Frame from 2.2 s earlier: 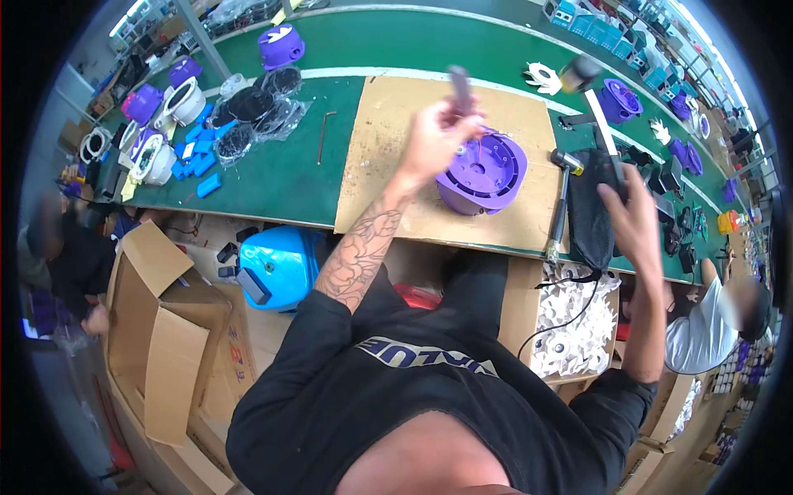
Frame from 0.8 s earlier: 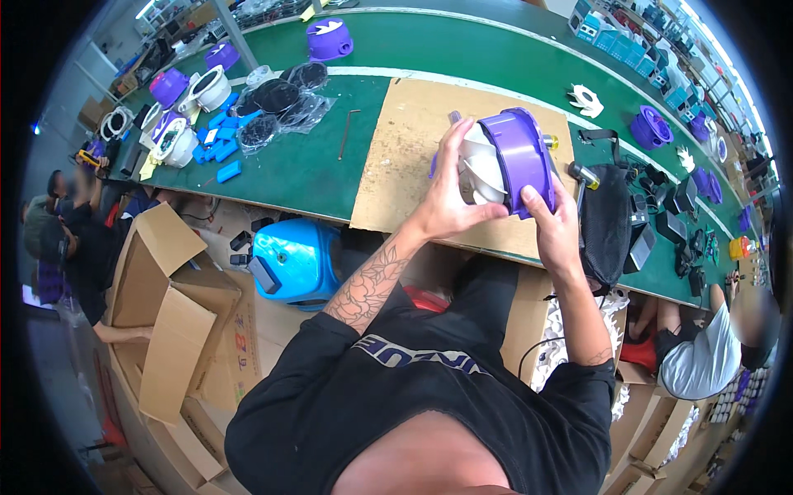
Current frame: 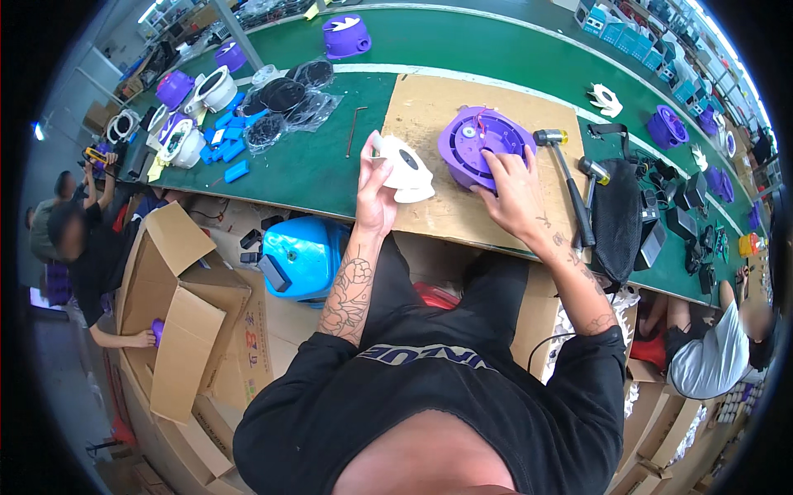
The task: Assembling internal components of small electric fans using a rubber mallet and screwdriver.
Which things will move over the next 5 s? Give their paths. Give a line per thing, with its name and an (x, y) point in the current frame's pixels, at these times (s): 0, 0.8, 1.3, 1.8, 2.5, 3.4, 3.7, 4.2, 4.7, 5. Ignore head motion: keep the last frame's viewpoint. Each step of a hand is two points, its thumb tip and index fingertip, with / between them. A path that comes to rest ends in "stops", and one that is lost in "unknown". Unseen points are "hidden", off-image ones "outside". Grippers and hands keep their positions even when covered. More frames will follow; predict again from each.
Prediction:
red-handled screwdriver: (470, 134) (470, 134) (470, 134) (470, 134) (470, 134) (470, 134) (470, 134) (461, 117) (435, 91) (420, 103)
purple fan housing: (487, 148) (518, 100) (545, 44) (593, 82) stops
white fan impeller: (404, 168) (377, 153) (385, 38) (436, 26) (540, 57) stops
purple fan housing: (346, 38) (346, 38) (346, 38) (346, 38) (346, 38) (395, 43) (420, 134) (427, 154) stops
left hand: (389, 162)/(377, 133) (375, 159)/(378, 138) (372, 83)/(396, 82) (441, 51)/(434, 48) (342, 27)/(342, 37) (347, 31)/(389, 39) (382, 118)/(396, 113) (362, 141)/(364, 129) (397, 110)/(390, 88) (427, 114)/(422, 93)
right hand: (480, 187)/(487, 150) (513, 149)/(508, 102) (541, 65)/(539, 37) (560, 94)/(561, 70) (535, 143)/(539, 121) (428, 88)/(415, 57) (462, 204)/(443, 189) (457, 123)/(469, 123) (429, 99)/(437, 89) (420, 121)/(425, 109)

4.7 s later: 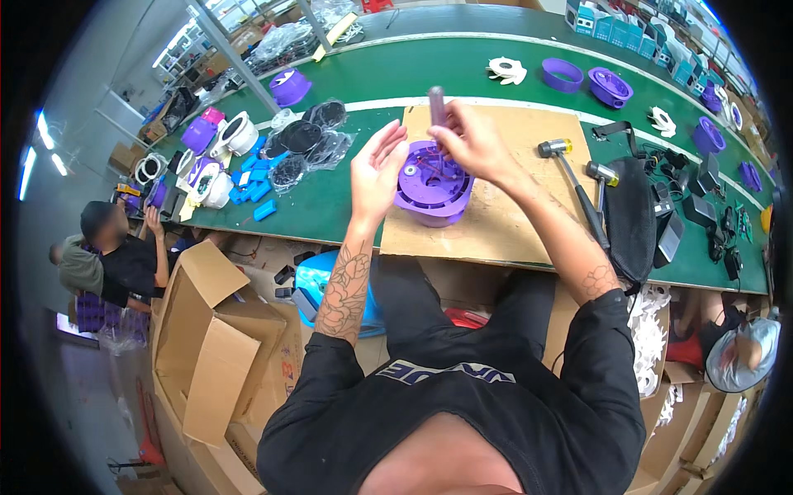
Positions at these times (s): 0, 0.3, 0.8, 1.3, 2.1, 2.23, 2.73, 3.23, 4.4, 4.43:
red-handled screwdriver: (439, 121) (427, 134) (420, 146) (419, 145) (421, 147) (419, 146) (437, 145) (437, 149) (353, 161) (353, 161)
large rubber mallet: (571, 178) (571, 178) (571, 178) (570, 175) (575, 172) (567, 157) (507, 118) (488, 124) (545, 183) (545, 183)
left hand: (405, 144)/(397, 123) (433, 144)/(427, 124) (428, 151)/(424, 136) (426, 148)/(422, 132) (430, 154)/(426, 140) (429, 155)/(427, 142) (445, 156)/(444, 147) (446, 161)/(444, 152) (389, 184)/(388, 173) (394, 186)/(393, 173)
right hand: (434, 129)/(440, 118) (429, 151)/(433, 139) (450, 158)/(452, 142) (578, 208)/(587, 194) (585, 197)/(592, 197) (578, 182)/(581, 187) (536, 176)/(540, 153) (527, 166)/(538, 151) (443, 220)/(446, 179) (439, 220)/(441, 180)

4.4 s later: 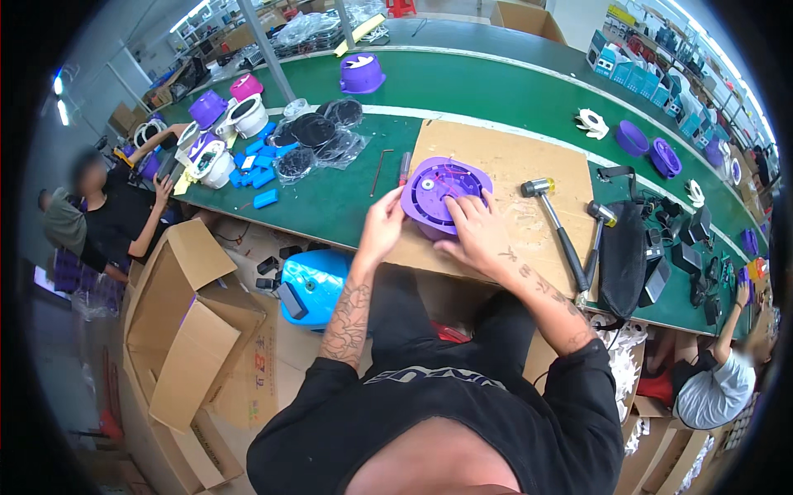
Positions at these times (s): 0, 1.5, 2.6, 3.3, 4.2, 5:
large rubber mallet: (554, 220) (554, 220) (554, 220) (554, 220) (547, 200) (543, 209)
purple fan housing: (446, 194) (464, 184) (487, 156) (549, 97) (581, 110) (581, 110)
white fan impeller: hidden (429, 202) (365, 222) (386, 185) (522, 94) (522, 94)
purple plastic ring: (436, 231) (430, 232) (463, 183) (528, 109) (560, 122) (560, 122)
purple fan housing: (362, 74) (362, 74) (362, 74) (362, 74) (427, 79) (431, 81)
white fan impeller: (359, 61) (359, 61) (359, 61) (359, 61) (427, 64) (436, 66)
left hand: (403, 197)/(403, 183) (442, 202)/(416, 163) (339, 211)/(347, 193) (370, 174)/(375, 159) (405, 91)/(407, 91) (409, 83)/(412, 83)
right hand: (445, 237)/(453, 198) (460, 216)/(467, 188) (484, 194)/(480, 157) (526, 122)/(534, 94) (534, 226)/(546, 197) (533, 223)/(543, 199)

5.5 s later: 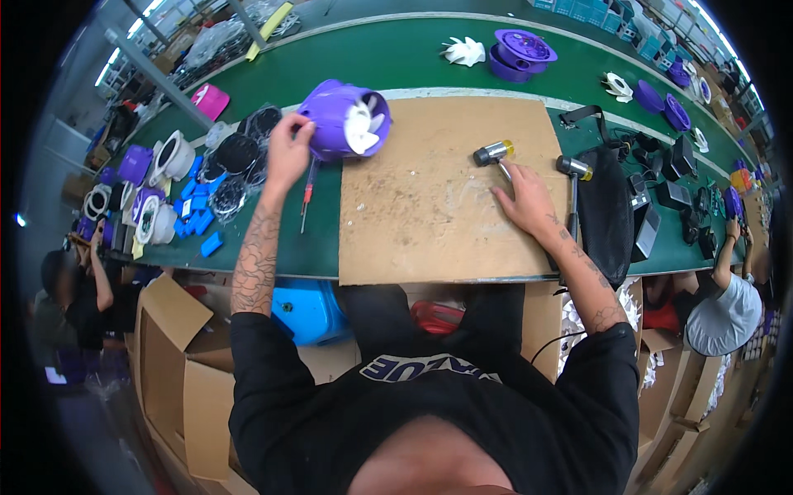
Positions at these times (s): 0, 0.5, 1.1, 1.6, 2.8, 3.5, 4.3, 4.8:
red-handled screwdriver: (309, 192) (309, 192) (310, 169) (369, 143) (396, 139) (397, 139) (324, 198) (327, 191)
large rubber mallet: (508, 177) (508, 177) (508, 177) (508, 177) (473, 94) (478, 57) (521, 191) (521, 191)
purple fan housing: (341, 120) (398, 178) (402, 175) (402, 175) (402, 175) (402, 175) (402, 175) (419, 172)
left hand: (313, 125)/(311, 124) (383, 223)/(384, 218) (305, 179)/(301, 167) (381, 153)/(370, 133) (408, 152)/(402, 134) (408, 155)/(402, 135) (324, 194)/(312, 184) (374, 190)/(369, 163)
right hand: (498, 190)/(505, 162) (495, 187)/(503, 161) (497, 187)/(505, 163) (497, 186)/(503, 163) (500, 146)/(498, 128) (495, 117)/(497, 97) (464, 202)/(471, 169) (405, 201)/(427, 165)

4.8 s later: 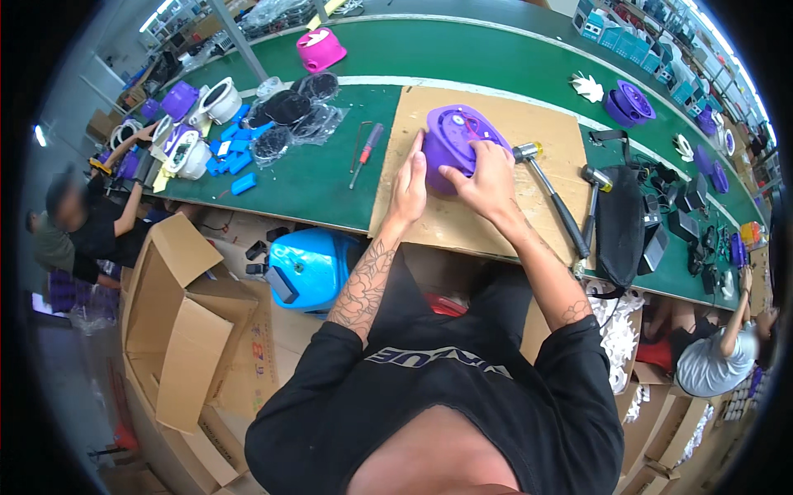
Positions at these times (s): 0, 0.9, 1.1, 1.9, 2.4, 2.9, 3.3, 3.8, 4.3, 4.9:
purple fan housing: (466, 144) (518, 138) (514, 142) (493, 147) (501, 73) (536, 56) (538, 43) stops
white fan impeller: hidden (482, 149) (482, 150) (407, 144) (399, 137) (417, 125) (430, 58) (470, 31) stops
pink fan housing: (320, 49) (320, 49) (320, 49) (320, 49) (320, 49) (320, 49) (320, 49) (320, 49) (397, 31) (398, 33)
left hand: (422, 154)/(419, 133) (476, 189)/(438, 116) (504, 194)/(467, 114) (355, 145)/(392, 120) (349, 149)/(392, 124) (369, 139)/(415, 124) (426, 48)/(440, 60) (392, 57)/(392, 59) (378, 66)/(377, 70) (380, 57)/(380, 56)
right hand: (446, 170)/(471, 143) (522, 155)/(516, 148) (519, 157)/(510, 147) (479, 195)/(480, 149) (494, 109)/(490, 74) (527, 76)/(532, 49) (546, 222)/(555, 188) (552, 232)/(568, 206) (557, 235)/(571, 217) (558, 232)/(571, 218)

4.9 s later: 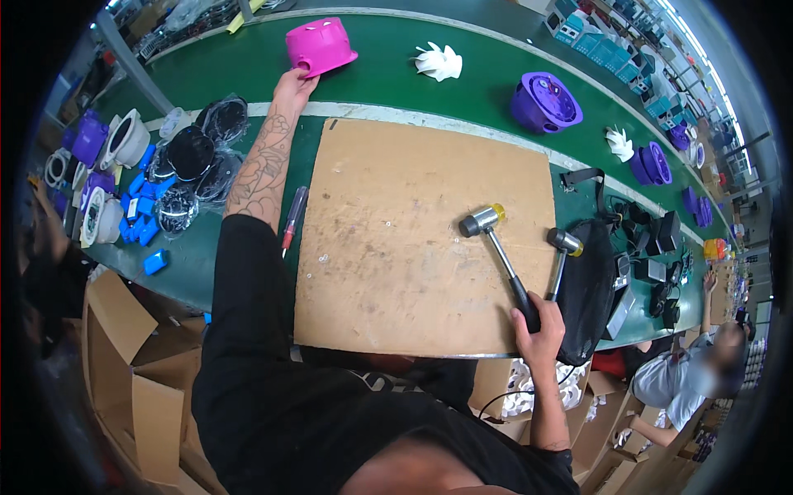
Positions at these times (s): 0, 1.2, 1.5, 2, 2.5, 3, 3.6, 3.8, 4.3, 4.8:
red-handled screwdriver: (292, 222) (292, 222) (293, 214) (322, 202) (361, 202) (344, 178) (356, 196) (360, 194) (377, 179) (392, 179)
large rubber mallet: (503, 260) (503, 260) (503, 260) (503, 260) (503, 260) (503, 260) (503, 260) (504, 257) (521, 227) (538, 187)
pink fan housing: (320, 47) (386, 239) stops
green circuit board: hidden (374, 202) (374, 202) (374, 202) (374, 202) (378, 167) (366, 150) stops
left hand: (304, 69)/(304, 66) (301, 223)/(301, 203) (302, 200)/(294, 198) (313, 195)/(305, 150) (360, 199)/(355, 158) (359, 192)/(340, 158) (362, 202)/(351, 170) (367, 202)/(355, 170) (383, 192)/(385, 174) (393, 199)/(392, 174)
right hand: (515, 312)/(532, 295) (520, 297)/(534, 283) (522, 297)/(534, 282) (522, 300)/(534, 287) (522, 300)/(534, 290) (524, 299)/(534, 289) (523, 299)/(533, 289) (521, 299)/(532, 287) (534, 283)/(532, 291) (568, 298)/(579, 284)

